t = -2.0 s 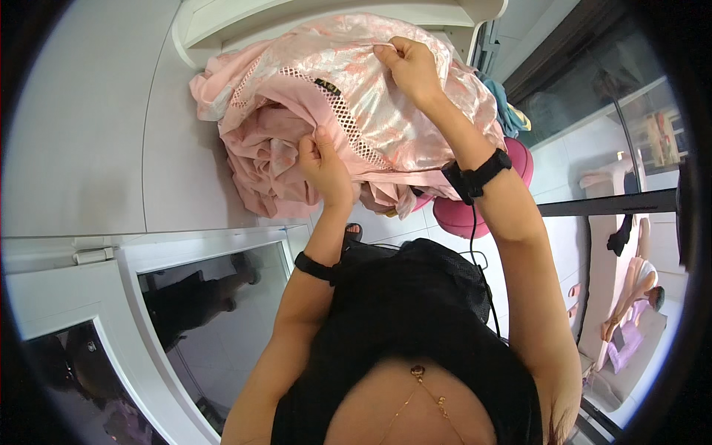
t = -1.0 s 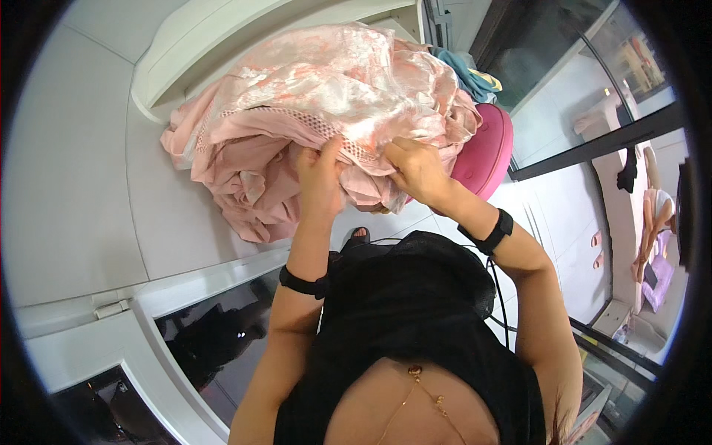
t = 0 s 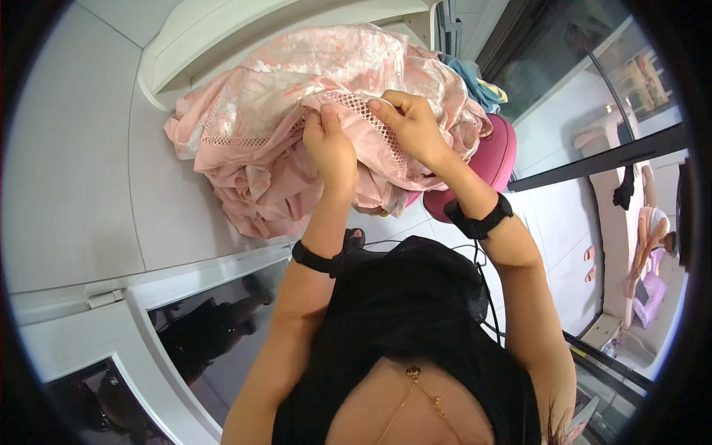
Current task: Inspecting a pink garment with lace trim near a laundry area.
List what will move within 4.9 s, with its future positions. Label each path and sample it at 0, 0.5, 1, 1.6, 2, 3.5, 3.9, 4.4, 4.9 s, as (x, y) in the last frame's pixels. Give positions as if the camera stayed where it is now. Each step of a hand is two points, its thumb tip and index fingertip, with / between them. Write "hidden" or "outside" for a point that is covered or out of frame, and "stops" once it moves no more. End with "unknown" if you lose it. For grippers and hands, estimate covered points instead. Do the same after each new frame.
pink satin garment with lace trim: (325, 122) (326, 119) (327, 120) (326, 122) (327, 122) (362, 117) stops
left hand: (323, 101)/(337, 101) (319, 93)/(326, 98) (306, 97)/(314, 104) (329, 115)/(330, 110) (333, 113)/(335, 111) (390, 116)/(401, 99) (394, 123)/(386, 129) (412, 144)/(404, 134) (392, 122)/(387, 119)
right hand: (372, 102)/(385, 121) (378, 103)/(394, 118) (388, 85)/(400, 108) (390, 104)/(401, 116) (390, 108)/(398, 116) (447, 130)/(442, 132) (447, 137)/(444, 142) (435, 136)/(432, 137) (447, 128)/(447, 142)

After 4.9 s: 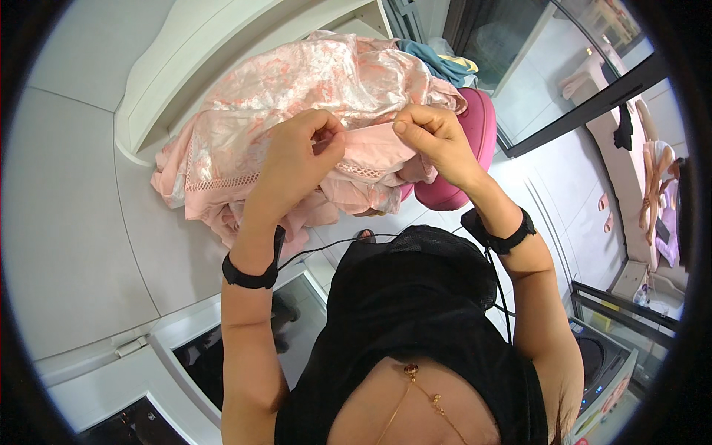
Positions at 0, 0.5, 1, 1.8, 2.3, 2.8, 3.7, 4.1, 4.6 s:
pink satin garment with lace trim: (311, 133) (305, 134) (302, 136) (309, 134) (318, 132) (321, 129) (318, 136) (309, 142) (300, 144)
left hand: (340, 134)/(335, 131) (327, 137)/(324, 130) (331, 133)/(331, 136) (320, 115)/(314, 127) (321, 118)/(319, 124) (301, 120)/(301, 137) (305, 125)/(305, 146) (318, 132)/(317, 138) (349, 164)/(345, 166)
right hand: (397, 124)/(402, 137) (403, 117)/(406, 132) (408, 115)/(410, 127) (408, 122)/(408, 132) (399, 109)/(401, 126) (416, 96)/(407, 107) (418, 99)/(419, 118) (421, 99)/(420, 113) (393, 142)/(397, 140)

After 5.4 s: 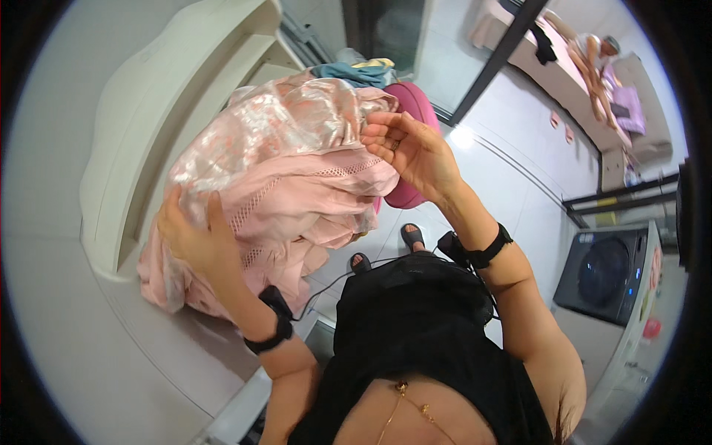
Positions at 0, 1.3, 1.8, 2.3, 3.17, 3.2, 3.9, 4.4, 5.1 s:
pink satin garment with lace trim: (273, 189) (307, 230) stops
left hand: (210, 188)/(185, 183) (589, 187)/(585, 189) (604, 202)/(601, 204) (614, 227)/(613, 226) (641, 266)/(641, 267) (642, 266)/(642, 266) (644, 269)/(642, 270) (642, 256)/(642, 253) (646, 273)/(648, 271)
right hand: (408, 109)/(375, 115) (599, 207)/(597, 208) (621, 223)/(619, 225) (611, 262)/(610, 261) (635, 315)/(634, 314) (636, 315)/(635, 314) (637, 326)/(636, 323) (625, 343)/(624, 339) (628, 354)/(628, 351)

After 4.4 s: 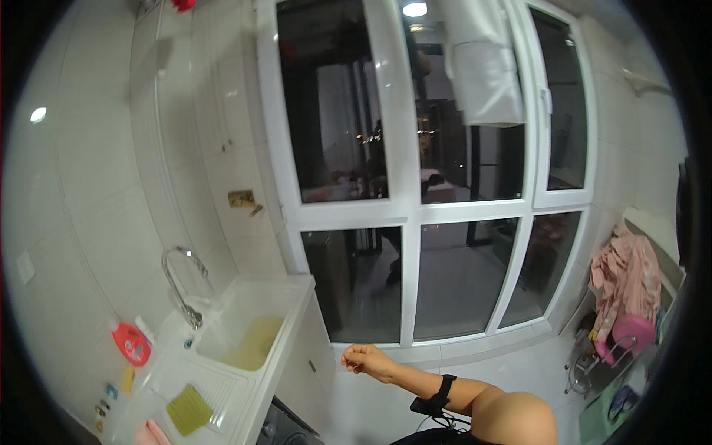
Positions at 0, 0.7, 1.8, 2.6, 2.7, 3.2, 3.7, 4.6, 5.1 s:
brass crank handle: (251, 206) (251, 206) hidden (249, 207) (243, 203) (241, 208) (234, 194) (253, 206) (240, 218)
left hand: outside outside (236, 428)/(223, 430) (246, 411)/(234, 417) (249, 417)/(235, 419) (248, 416)/(234, 418) (251, 420)/(235, 421) (248, 417)/(232, 419) (247, 409)/(232, 413)
right hand: (345, 351)/(344, 358) (285, 332)/(285, 338) (255, 182)/(258, 185) (256, 218)/(258, 222) (258, 204)/(260, 209) (232, 220)/(237, 223) (217, 192)/(217, 193) (259, 214)/(262, 217) (242, 229)/(244, 228)

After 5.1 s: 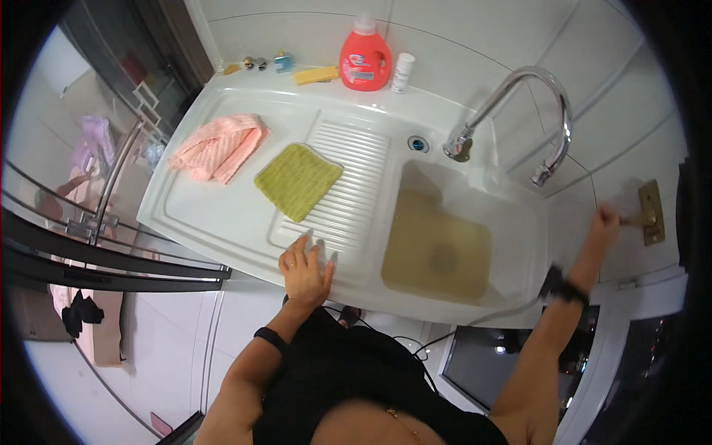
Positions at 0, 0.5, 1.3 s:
brass crank handle: (632, 221) (636, 210) (640, 254)
right hand: (617, 220)/(617, 222) (618, 181)/(618, 181) (627, 257)/(622, 263)

